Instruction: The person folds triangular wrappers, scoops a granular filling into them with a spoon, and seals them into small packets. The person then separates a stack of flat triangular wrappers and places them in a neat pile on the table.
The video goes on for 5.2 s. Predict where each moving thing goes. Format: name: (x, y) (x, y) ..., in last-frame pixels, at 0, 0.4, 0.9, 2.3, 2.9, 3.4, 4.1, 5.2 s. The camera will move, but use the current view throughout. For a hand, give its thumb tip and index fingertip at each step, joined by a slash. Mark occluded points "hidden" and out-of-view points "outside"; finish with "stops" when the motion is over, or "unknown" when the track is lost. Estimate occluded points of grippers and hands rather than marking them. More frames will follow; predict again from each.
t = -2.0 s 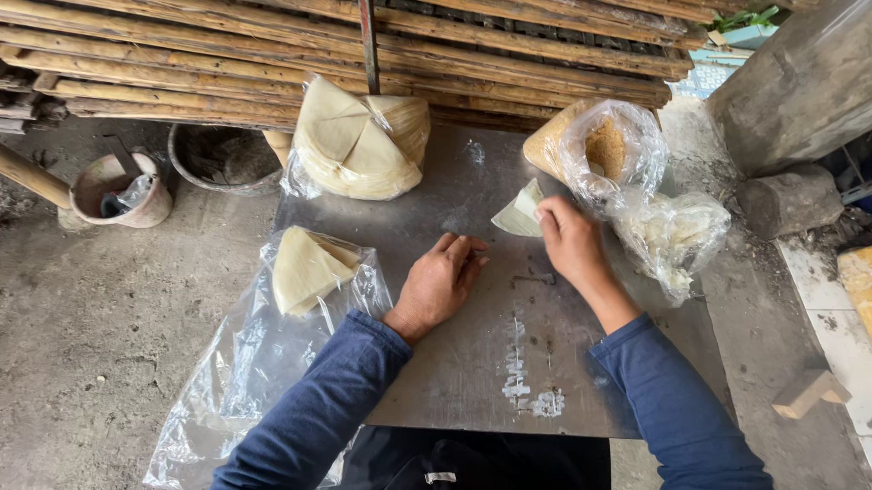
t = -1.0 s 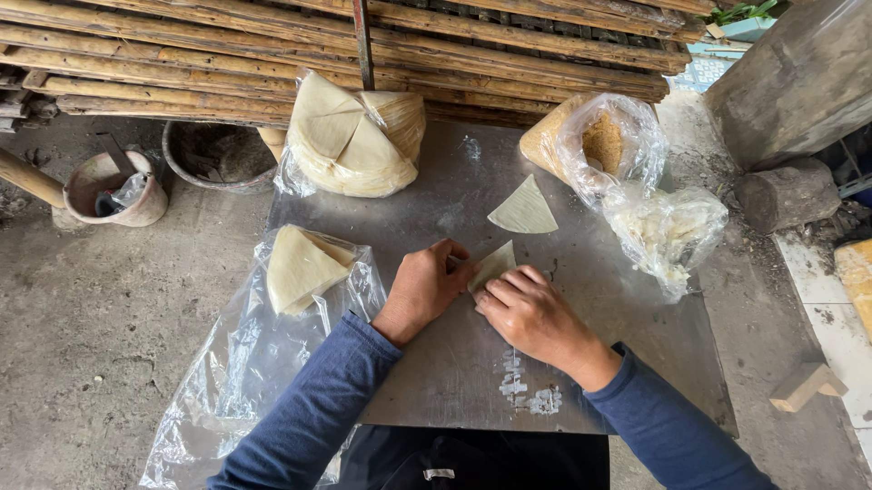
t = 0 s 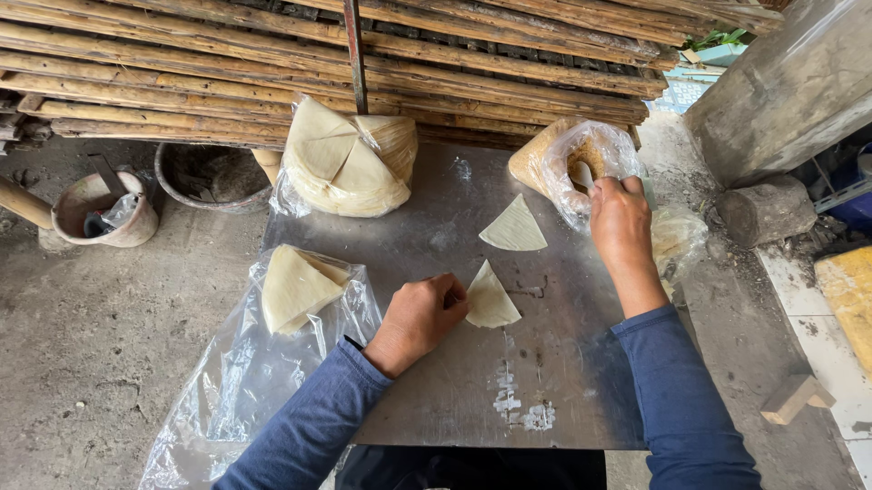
white plastic spoon: (583, 176) (581, 185) (600, 175) (509, 302) (496, 307) (513, 290) hidden hidden
right hand: (593, 194)/(600, 185) (598, 195)/(598, 192) (630, 189)/(624, 185) (551, 310)/(546, 301) (534, 335)/(522, 320) (551, 312)/(551, 300) (521, 318)/(514, 298) (491, 322)/(491, 309)

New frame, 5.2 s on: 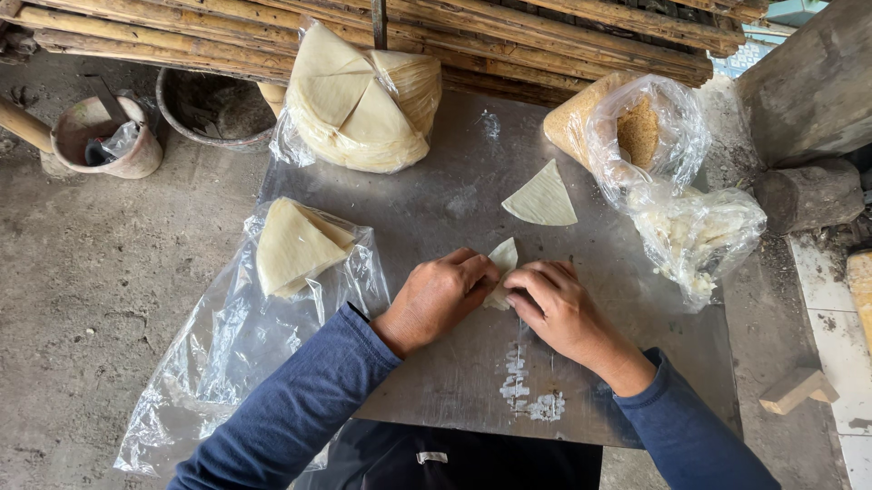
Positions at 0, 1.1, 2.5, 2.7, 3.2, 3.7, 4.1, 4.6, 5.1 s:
triangular pastry wrapper: (503, 268) (502, 265) (506, 256) (502, 257) (505, 253) (501, 253) (501, 246) (506, 260) (503, 243)
left hand: (489, 287)/(488, 277) (488, 299)/(494, 284) (492, 274)/(489, 268) (494, 268)/(484, 254) (498, 268)/(490, 253) (490, 252)/(488, 243) (482, 251)/(493, 235) (480, 268)/(493, 254) (478, 251)/(489, 229)
right hand: (508, 298)/(509, 286) (510, 292)/(510, 278) (505, 287)/(512, 276) (503, 279)/(506, 271) (504, 271)/(506, 261) (506, 262)/(507, 256) (512, 254)/(514, 247) (509, 280)/(510, 258) (500, 264)/(505, 226)

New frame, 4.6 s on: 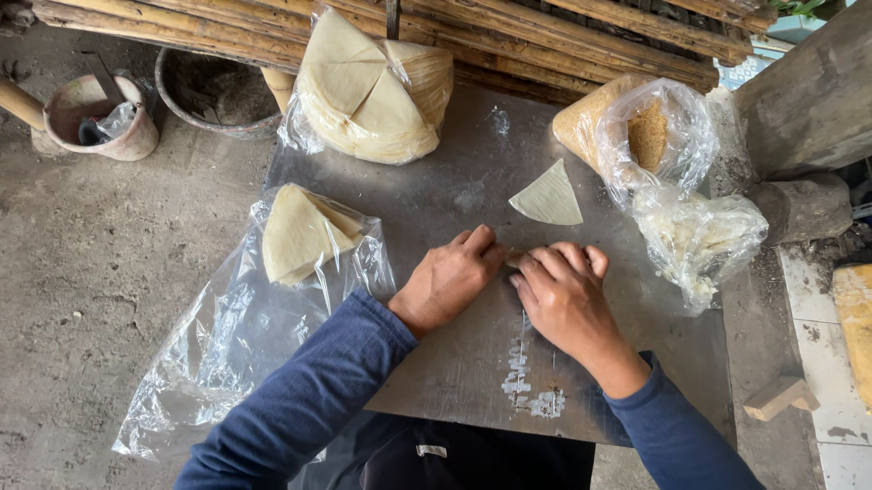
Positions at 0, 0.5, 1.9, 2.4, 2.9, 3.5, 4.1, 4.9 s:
triangular pastry wrapper: (548, 197) (548, 197) (548, 197) (534, 192) (492, 262) (504, 270) (501, 264) (497, 267)
white plastic spoon: hidden hidden hidden hidden hidden hidden (653, 156) (520, 262)
left hand: (485, 266)/(499, 252) (484, 248)/(496, 227) (496, 239)/(497, 222) (485, 238)/(487, 221) (481, 232)/(469, 228) (482, 268)/(487, 239) (478, 266)/(479, 231) (463, 270)/(464, 243)
right hand: (514, 278)/(516, 257) (505, 263)/(511, 225) outside (538, 212)/(539, 210) (496, 299)/(497, 286) (643, 173)/(649, 168) (693, 170)/(683, 164) (563, 270)/(556, 266)

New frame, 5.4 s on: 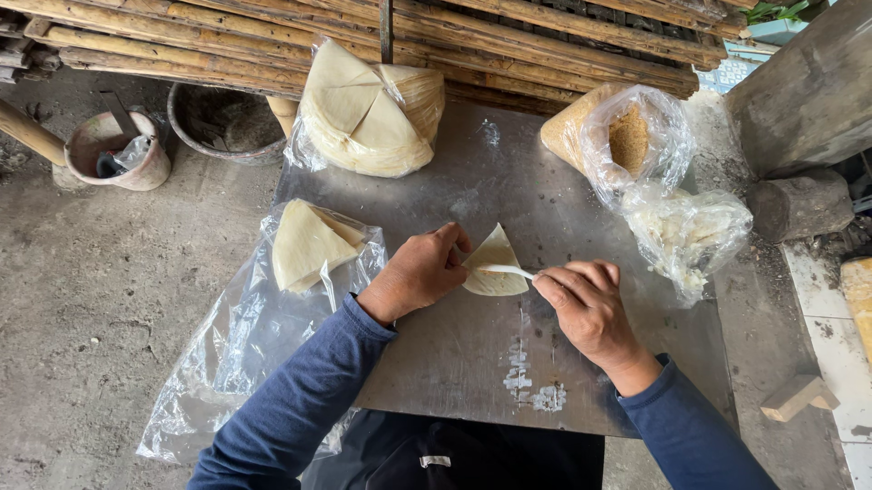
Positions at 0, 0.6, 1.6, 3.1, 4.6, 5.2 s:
white plastic spoon: (508, 271) (606, 197) hidden hidden hidden hidden
left hand: (460, 270)/(463, 249) (461, 268)/(465, 248) (474, 275)/(472, 261) (477, 282)/(481, 271) (492, 281)/(495, 271) (491, 262)/(490, 256)
right hand: (545, 288)/(534, 277) (646, 232)/(640, 232) (519, 291)/(513, 280) (503, 288)/(500, 272) (504, 283)/(508, 275) (501, 275)/(503, 264)

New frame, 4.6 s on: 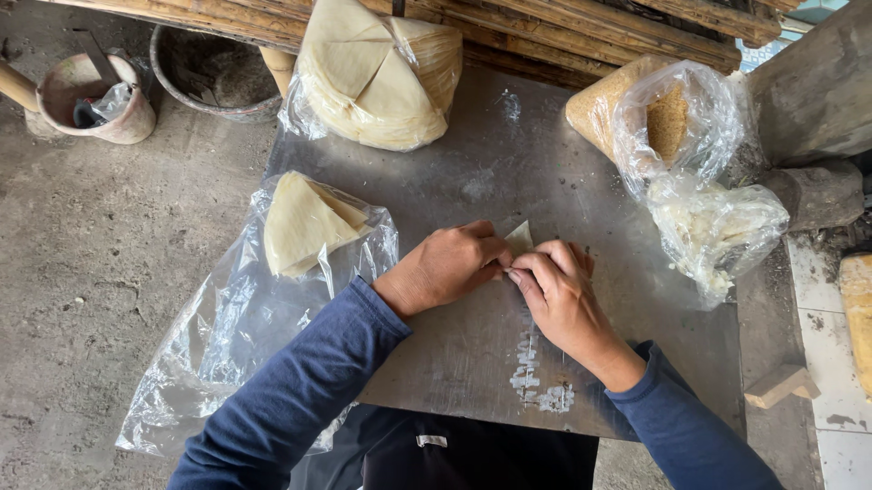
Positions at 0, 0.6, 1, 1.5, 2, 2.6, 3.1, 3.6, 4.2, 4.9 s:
triangular pastry wrapper: (516, 245) (513, 242) (516, 241) (514, 239) (514, 236) (513, 232) (517, 220) (524, 216) (563, 350) hidden
left hand: (501, 274)/(504, 264) (500, 252)/(499, 246) (505, 257)/(504, 245) (504, 243)/(500, 233) (505, 235)/(498, 225) (502, 230)/(502, 220) (498, 210)/(502, 199) (501, 214)/(504, 202) (516, 233)/(522, 213) (171, 445)/(152, 450)
right hand: (513, 276)/(517, 268) (510, 268)/(513, 257) (512, 263)/(516, 255) (515, 257)/(519, 250) (519, 251)/(519, 246) (524, 246)/(524, 232) (518, 247)/(532, 211) (529, 231)/(533, 210) (580, 372)/(577, 350) (504, 339)/(505, 329)

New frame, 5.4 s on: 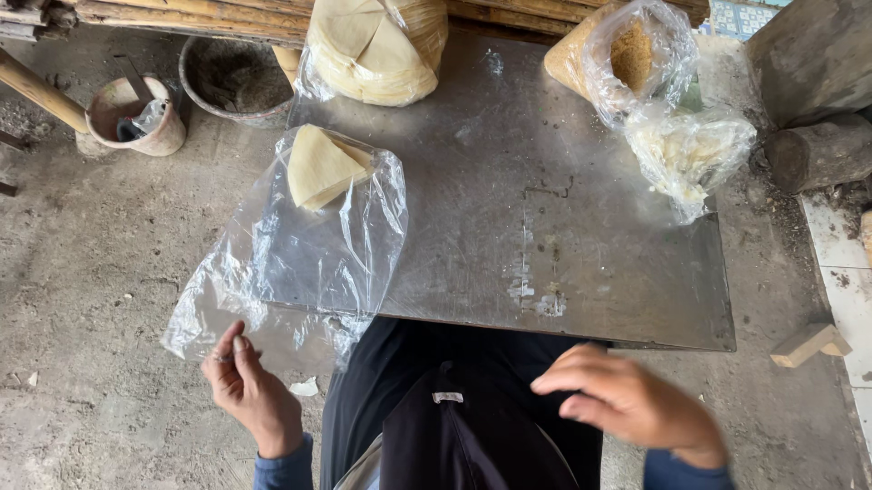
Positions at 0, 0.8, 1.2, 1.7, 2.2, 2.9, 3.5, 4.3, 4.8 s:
thick stack of triangular wrappers: (323, 166) (323, 166) (323, 166) (342, 153) (343, 154) (341, 157) (343, 166) (333, 171) (333, 171)
thin stack of triangular wrappers: hidden hidden hidden hidden hidden hidden hidden (297, 283) (26, 423)
left hand: (241, 343)/(241, 332) (271, 313)/(297, 278) (331, 198)/(324, 169) (337, 193)/(329, 163) (342, 198)/(326, 161) (306, 167)/(296, 153) (336, 210)/(325, 165) (286, 320)/(300, 279) (149, 355)/(146, 327)
right hand: (562, 406)/(539, 386) (567, 158)/(565, 152) (568, 165)/(564, 157) (561, 167)/(559, 162) (559, 170)/(557, 164) (559, 170)/(557, 164) (559, 172)/(558, 166) (556, 173)/(555, 166) (554, 178)/(554, 172)

